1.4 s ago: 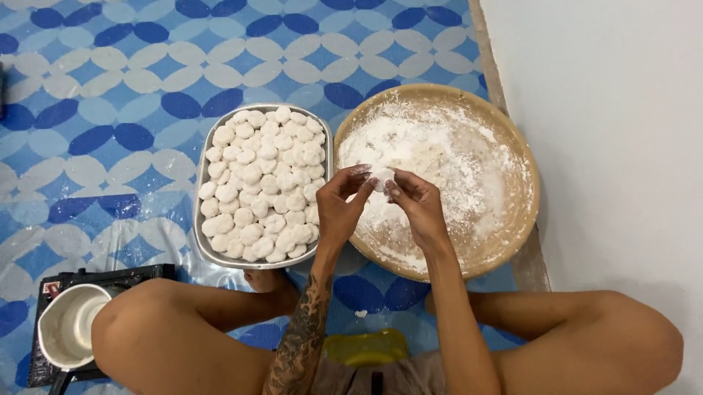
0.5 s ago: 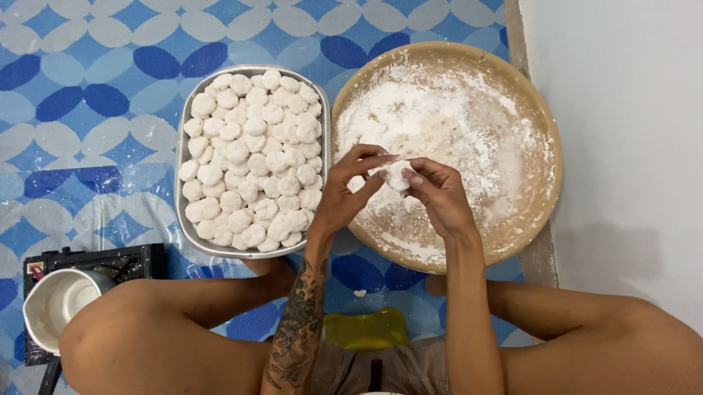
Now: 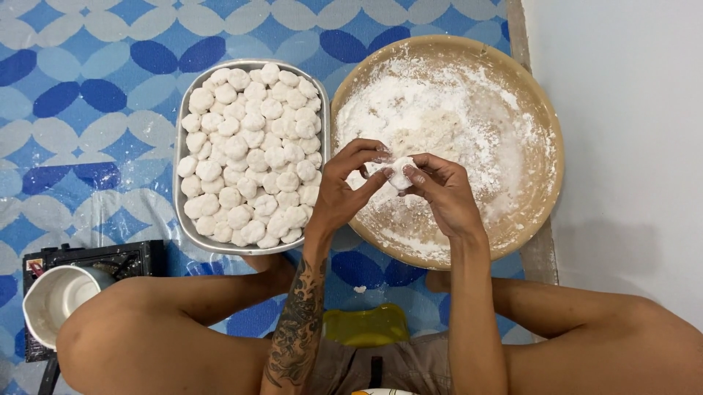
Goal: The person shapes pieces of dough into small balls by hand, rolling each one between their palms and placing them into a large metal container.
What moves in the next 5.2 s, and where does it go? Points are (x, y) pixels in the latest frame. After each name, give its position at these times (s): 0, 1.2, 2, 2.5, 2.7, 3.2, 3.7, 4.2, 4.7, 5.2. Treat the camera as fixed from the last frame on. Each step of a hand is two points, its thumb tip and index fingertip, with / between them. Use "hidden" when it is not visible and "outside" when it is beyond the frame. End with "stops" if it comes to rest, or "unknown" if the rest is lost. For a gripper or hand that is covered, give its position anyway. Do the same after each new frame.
small floured dough ball: (401, 172) (384, 158) (391, 153) (386, 157) (364, 155) (239, 177) (246, 178) hidden hidden hidden
large floured dough lump: (431, 134) (431, 134) (431, 134) (431, 134) (431, 134) (431, 134) (431, 134) (431, 134) (428, 166) (443, 98)
left hand: (391, 170)/(392, 158) (373, 165)/(371, 148) (377, 161)/(377, 145) (379, 166)/(375, 150) (351, 165)/(348, 149) (232, 186)/(224, 173) (244, 181)/(232, 171) (407, 202)/(395, 162) (406, 204)/(392, 163) (400, 198)/(387, 163)
right hand: (408, 172)/(404, 166) (391, 157)/(398, 142) (397, 159)/(404, 146) (384, 168)/(394, 144) (367, 163)/(381, 143) (245, 181)/(249, 159) (282, 174)/(276, 157) (431, 141)/(445, 126) (430, 163)/(438, 136) (454, 96)/(455, 76)

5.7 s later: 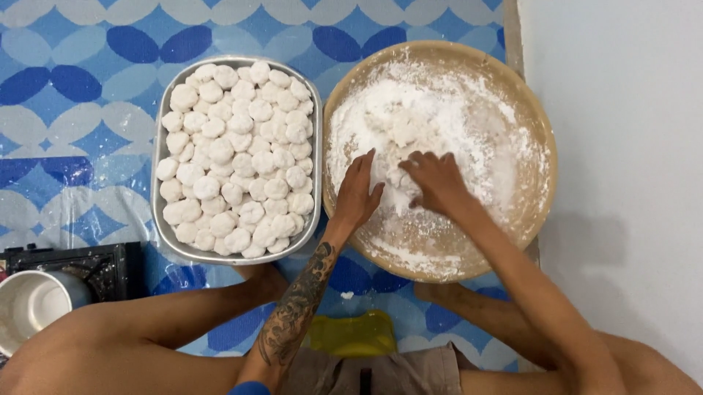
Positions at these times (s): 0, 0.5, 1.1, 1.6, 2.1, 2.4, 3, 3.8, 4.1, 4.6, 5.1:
large floured dough lump: (406, 137) (399, 146) (401, 155) (400, 155) (412, 149) (409, 149) (417, 160) (416, 162) (420, 156) (396, 168) (396, 168)
small floured dough ball: hidden hidden hidden hidden hidden hidden (434, 133) (443, 135) (485, 111) (405, 114) (377, 119)
left hand: (380, 181)/(374, 149) (385, 183)/(376, 151) (372, 154)/(376, 124) (386, 140)/(384, 130) (407, 140)/(405, 117) (406, 143)/(400, 117) (409, 148)/(414, 130) (414, 153)/(417, 138) (416, 155)/(414, 133) (398, 127)/(395, 104) (368, 128)/(365, 116)
right hand: (415, 207)/(404, 170) (395, 140)/(402, 108) (402, 139)/(397, 113) (413, 148)/(409, 126) (406, 155)/(406, 112) (418, 140)/(416, 122) (431, 145)/(432, 130) (425, 147)/(435, 134) (475, 117)/(476, 103) (410, 126)/(409, 97) (379, 131)/(396, 97)

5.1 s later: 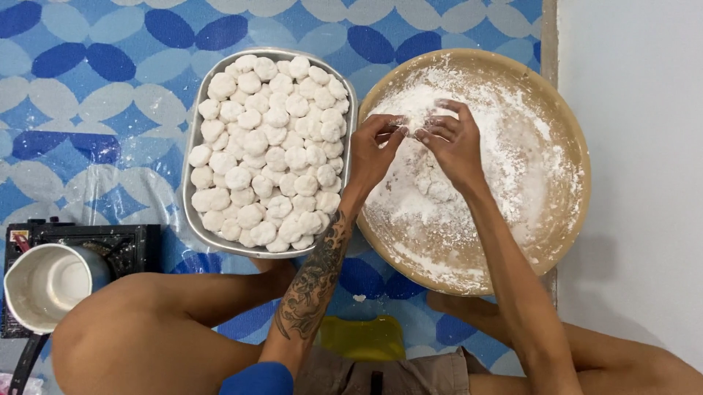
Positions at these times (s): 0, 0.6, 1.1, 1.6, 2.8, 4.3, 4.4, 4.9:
large floured dough lump: (432, 173) (432, 173) (432, 173) (432, 173) (432, 173) (458, 158) (458, 158) (462, 163)
small floured dough ball: (416, 123) (404, 126) (406, 116) (393, 119) (455, 110) (473, 115) (480, 111) (407, 114)
left hand: (406, 130)/(404, 119) (365, 123)/(366, 107) (362, 125)/(365, 109) (363, 128)/(366, 112) (362, 132)/(363, 116) (446, 190)/(448, 162) (447, 191)/(448, 161) (410, 165)/(410, 142)
right hand: (417, 135)/(438, 102) (401, 138)/(402, 129) (404, 129)/(410, 108) (398, 130)/(397, 118) (457, 113)/(447, 107) (467, 133)/(469, 119) (476, 126)/(478, 114) (405, 125)/(400, 110)

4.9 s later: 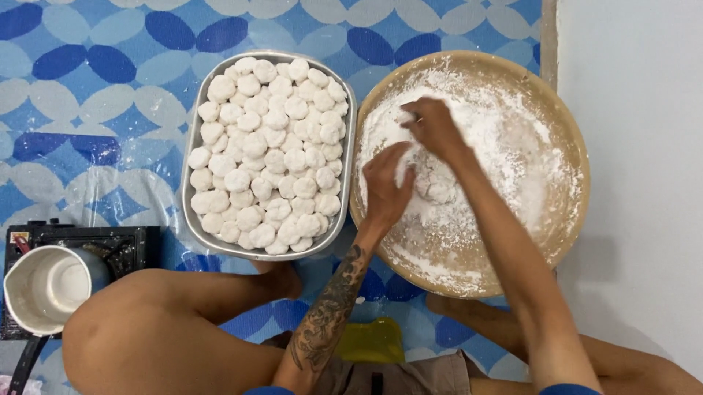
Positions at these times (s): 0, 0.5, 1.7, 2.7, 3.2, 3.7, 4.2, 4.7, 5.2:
small floured dough ball: (408, 116) (395, 128) (451, 181) (443, 184) (433, 188) (437, 179) (438, 179) (454, 177) (449, 172)
left hand: (411, 167)/(411, 144) (367, 158)/(374, 136) (440, 190)/(452, 176) (433, 191)/(444, 168) (428, 179)/(437, 176) (432, 180)/(436, 167) (431, 179)/(436, 167) (442, 186)/(445, 172) (439, 178)/(437, 157)
right hand: (406, 127)/(401, 112) (400, 138)/(400, 128) (457, 176)/(455, 162) (444, 182)/(443, 163) (430, 193)/(424, 174) (453, 187)/(437, 161) (440, 190)/(450, 170) (447, 186)/(468, 169) (454, 180)/(461, 172)

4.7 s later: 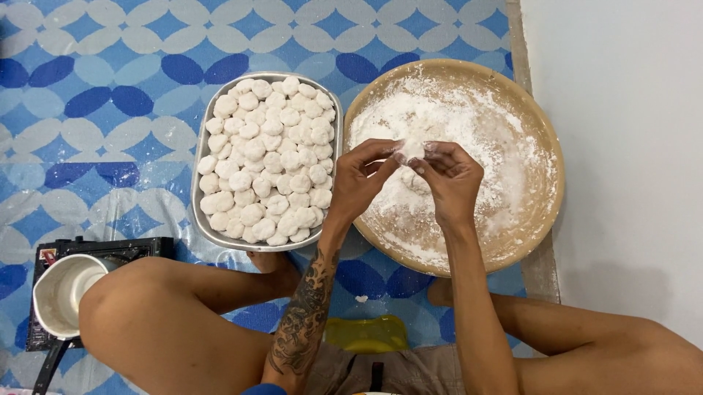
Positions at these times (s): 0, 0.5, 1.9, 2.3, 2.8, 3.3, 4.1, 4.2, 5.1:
left hand: (400, 156)/(401, 144) (397, 150)/(394, 133) (393, 150)/(392, 145) (399, 154)/(402, 144) (408, 162)/(417, 151) (411, 159)/(409, 141) (395, 157)/(395, 142) (398, 157)/(398, 144) (404, 156)/(404, 139)
right hand: (409, 161)/(426, 145) (412, 152)/(415, 144) (405, 161)/(410, 144) (413, 163)/(419, 148) (429, 153)/(430, 144) (426, 159)/(426, 145) (418, 164)/(427, 150) (417, 166)/(429, 153) (411, 164)/(418, 148)

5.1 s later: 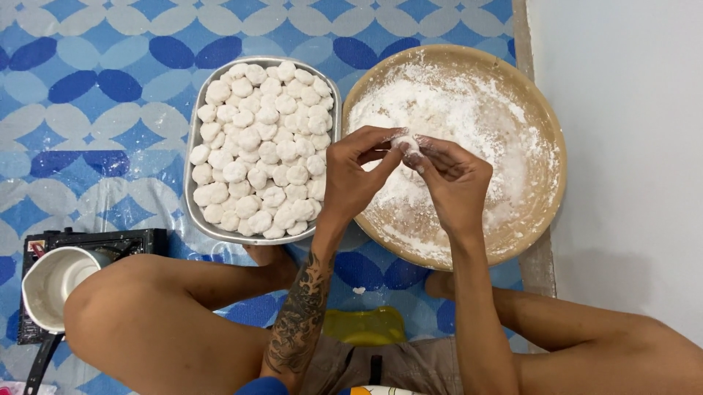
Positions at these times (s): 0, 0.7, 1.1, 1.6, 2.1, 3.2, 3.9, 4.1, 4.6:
small floured dough ball: (405, 147) (413, 145) (406, 148) (393, 156) (375, 166) (385, 162) (377, 170) (379, 176) (387, 173)
left hand: (404, 147)/(404, 130) (411, 155)/(414, 123) (401, 153)/(399, 119) (383, 160)/(386, 143) (348, 157)/(340, 133) stops
right hand: (411, 156)/(418, 139) (418, 152)/(420, 135) (420, 151)/(411, 137) (398, 161)/(406, 148) (376, 173)/(374, 164) (382, 174)/(381, 160) (379, 173)/(380, 170) (377, 185)/(374, 170) (383, 188)/(385, 169)

